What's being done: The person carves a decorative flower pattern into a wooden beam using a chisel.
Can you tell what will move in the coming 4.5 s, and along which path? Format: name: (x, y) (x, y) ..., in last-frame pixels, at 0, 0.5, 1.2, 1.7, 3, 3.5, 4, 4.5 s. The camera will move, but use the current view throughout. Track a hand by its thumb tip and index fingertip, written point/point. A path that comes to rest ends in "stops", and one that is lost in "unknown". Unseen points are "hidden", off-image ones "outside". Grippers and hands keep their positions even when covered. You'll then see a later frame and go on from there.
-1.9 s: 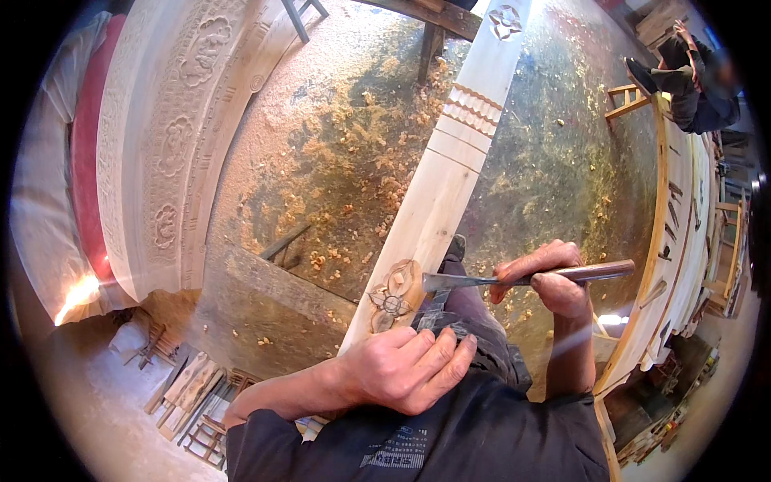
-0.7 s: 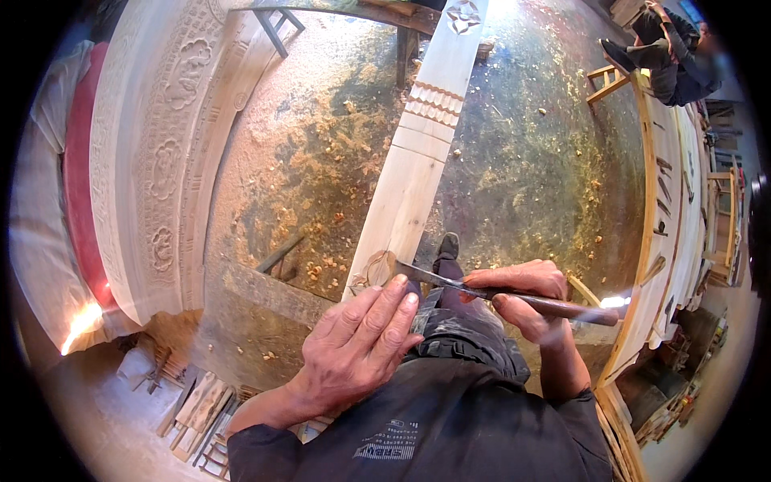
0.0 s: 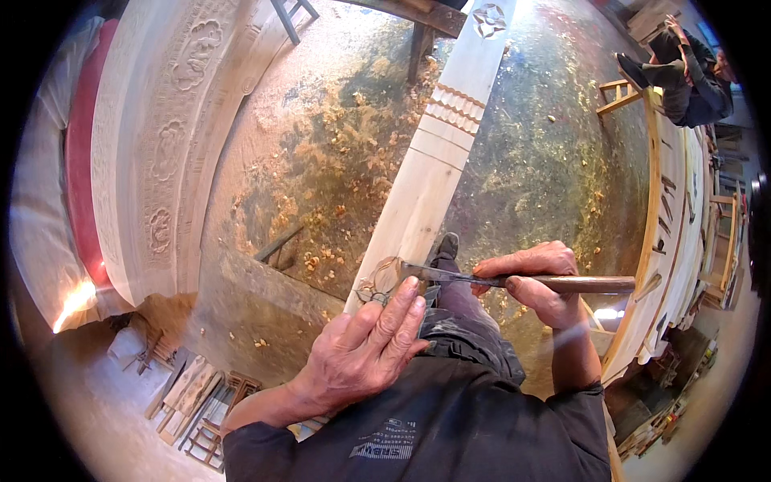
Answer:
wooden-handled steel chisel: (511, 282) (514, 268) (508, 254) (517, 273) (518, 247) (523, 281) (508, 322) (485, 352)
left hand: (414, 341)/(418, 302) (413, 342)/(422, 298) (412, 340)/(419, 298) (414, 342)/(421, 305) (415, 355)/(422, 331) (420, 364)/(411, 349) (419, 353)/(406, 340) (422, 356)/(432, 321)
right hand: (510, 282)/(480, 268) (513, 269)/(480, 258) (505, 253)/(476, 252) (519, 275)/(486, 265) (524, 247)/(493, 238) (531, 283)/(499, 272) (512, 333)/(489, 307) (483, 364)/(471, 339)

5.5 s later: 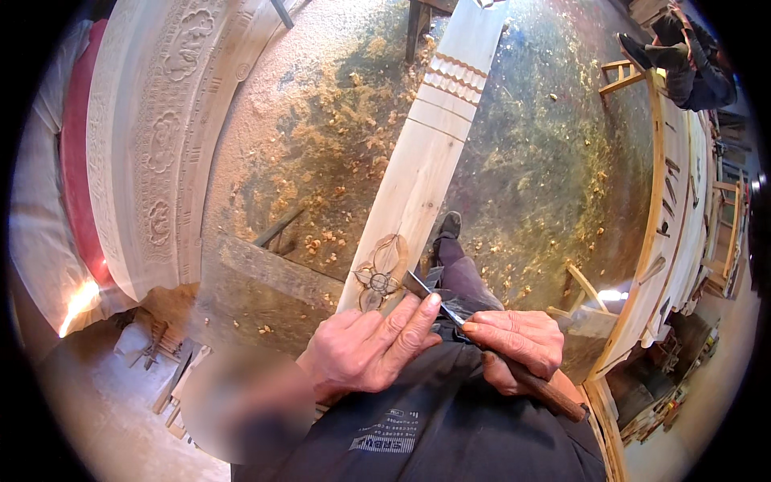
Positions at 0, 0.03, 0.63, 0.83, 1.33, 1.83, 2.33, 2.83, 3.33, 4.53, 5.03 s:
wooden-handled steel chisel: (484, 341) (484, 341) (479, 339) (479, 338) (475, 341) (474, 338) (473, 336) (471, 326) (498, 316) (501, 327) (493, 344)
left hand: (424, 336)/(432, 296) (424, 336)/(432, 296) (428, 336)/(433, 294) (427, 335)/(430, 293) (428, 334)/(431, 293) (429, 333)/(431, 292) (421, 333)/(431, 293) (422, 332)/(430, 294) (430, 354)/(427, 329) (426, 347)/(419, 325) (419, 349)/(429, 328)
right hand: (485, 346)/(469, 326) (484, 346)/(469, 326) (477, 343)/(464, 323) (476, 340)/(462, 322) (472, 346)/(460, 326) (473, 340)/(461, 324) (470, 337)/(458, 319) (476, 330)/(457, 311) (506, 331)/(483, 302) (496, 344)/(485, 312) (503, 362)/(477, 329)

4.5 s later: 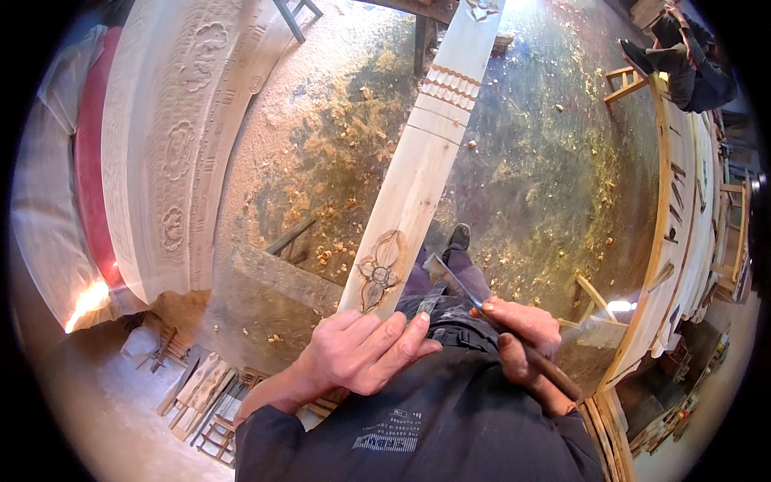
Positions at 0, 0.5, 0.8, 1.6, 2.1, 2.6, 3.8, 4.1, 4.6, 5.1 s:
wooden-handled steel chisel: (500, 323) (492, 338) (478, 361) (458, 357) (457, 356) (468, 354) (481, 347) (485, 343) (485, 338) (487, 335)
left hand: (428, 342)/(420, 319) (420, 344)/(429, 321) (400, 345)/(429, 318) (417, 341)/(437, 319) (417, 340)/(430, 319) (423, 334)/(435, 315) (497, 369)/(488, 349) (502, 365)/(491, 341) (501, 357)/(488, 333) (500, 351)/(487, 331)
right hand: (496, 340)/(485, 308) (501, 355)/(477, 325) (484, 387)/(463, 345) (462, 372)/(451, 349) (458, 392)/(460, 358) (521, 421)/(529, 397) (581, 412)/(583, 365) (641, 447)/(617, 349) (653, 425)/(629, 337) (657, 412)/(630, 321)

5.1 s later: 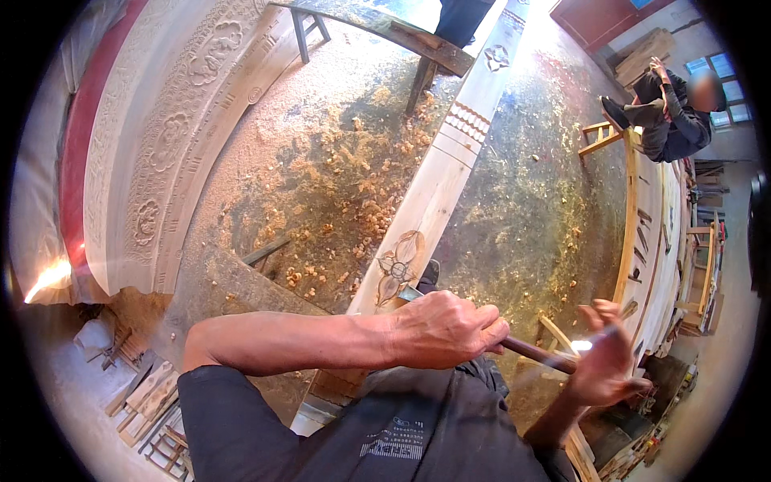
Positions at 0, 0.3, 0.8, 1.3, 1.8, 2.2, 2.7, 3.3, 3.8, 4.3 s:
wooden-handled steel chisel: (484, 334) (479, 348) (478, 352) (476, 352) (479, 351) (472, 351) (472, 355) (480, 336) (492, 318) (489, 347)
left hand: (495, 350)/(483, 332) (484, 351)/(493, 339) (482, 369)/(481, 350) (484, 368)/(479, 350) (487, 378)/(474, 351) (487, 380)/(468, 352) (480, 375)/(468, 353) (489, 348)/(489, 329) (486, 327)/(503, 308) (482, 357)/(510, 341)
right hand: (645, 388)/(608, 315) (571, 395)/(567, 346) (509, 390)/(510, 369) (511, 391)/(510, 368) (512, 386)/(509, 367) (502, 387)/(498, 369) (504, 387)/(502, 368) (527, 356)/(521, 341) (635, 345)/(567, 294) (527, 397)/(542, 351)

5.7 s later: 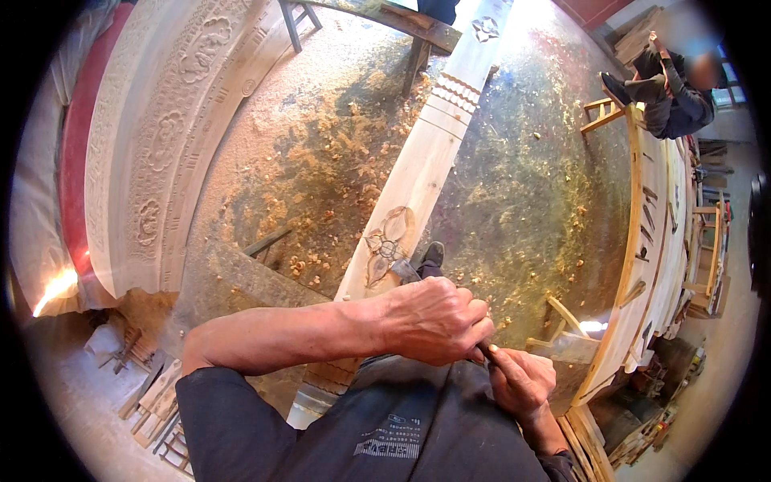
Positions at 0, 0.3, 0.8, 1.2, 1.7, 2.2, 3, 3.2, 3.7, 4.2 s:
wooden-handled steel chisel: (461, 325) (472, 310) (502, 282) (504, 279) (515, 277) (494, 288) (483, 312) (473, 326) (468, 342) (466, 348)
left hand: (478, 355)/(458, 328) (481, 337)/(474, 317) (376, 273)/(376, 248) (381, 274)/(388, 259) (392, 251)/(371, 240) (421, 388)/(426, 364) (469, 336)/(496, 305) (470, 340)/(505, 312) (464, 361)/(476, 341) (476, 383)/(454, 351)
right hand: (494, 356)/(491, 345) (502, 348)/(499, 334) (528, 343)/(536, 320) (535, 340)/(537, 320) (541, 338)/(543, 319) (534, 336)/(535, 317) (542, 336)/(530, 320) (525, 359)/(516, 340) (509, 382)/(496, 364) (495, 393)/(491, 371)

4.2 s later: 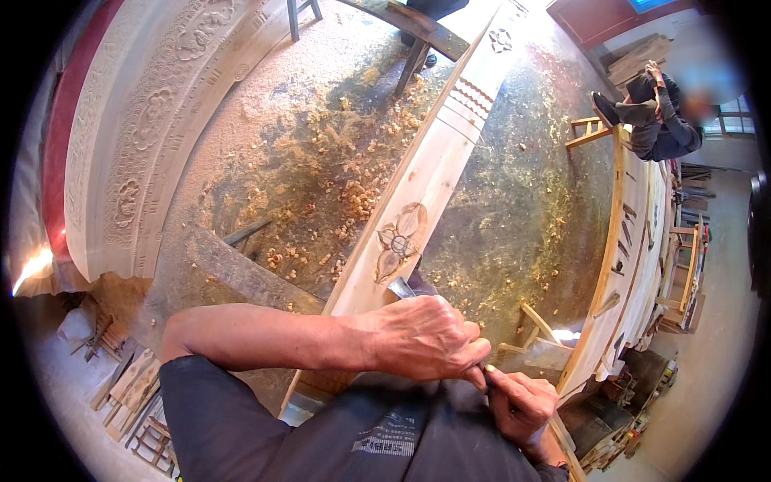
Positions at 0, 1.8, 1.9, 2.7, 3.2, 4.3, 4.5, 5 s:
left hand: (476, 381)/(454, 350) (485, 368)/(454, 348) (483, 368)/(453, 348) (479, 361)/(448, 346) (479, 363)/(446, 346) (465, 361)/(460, 343) (468, 360)/(460, 341) (482, 366)/(464, 341)
right hand: (489, 391)/(488, 369) (573, 461)/(554, 396) (562, 459)/(545, 395) (534, 432)/(532, 383) (538, 467)/(543, 400) (494, 383)/(494, 363) (499, 380)/(494, 360) (511, 394)/(517, 355)

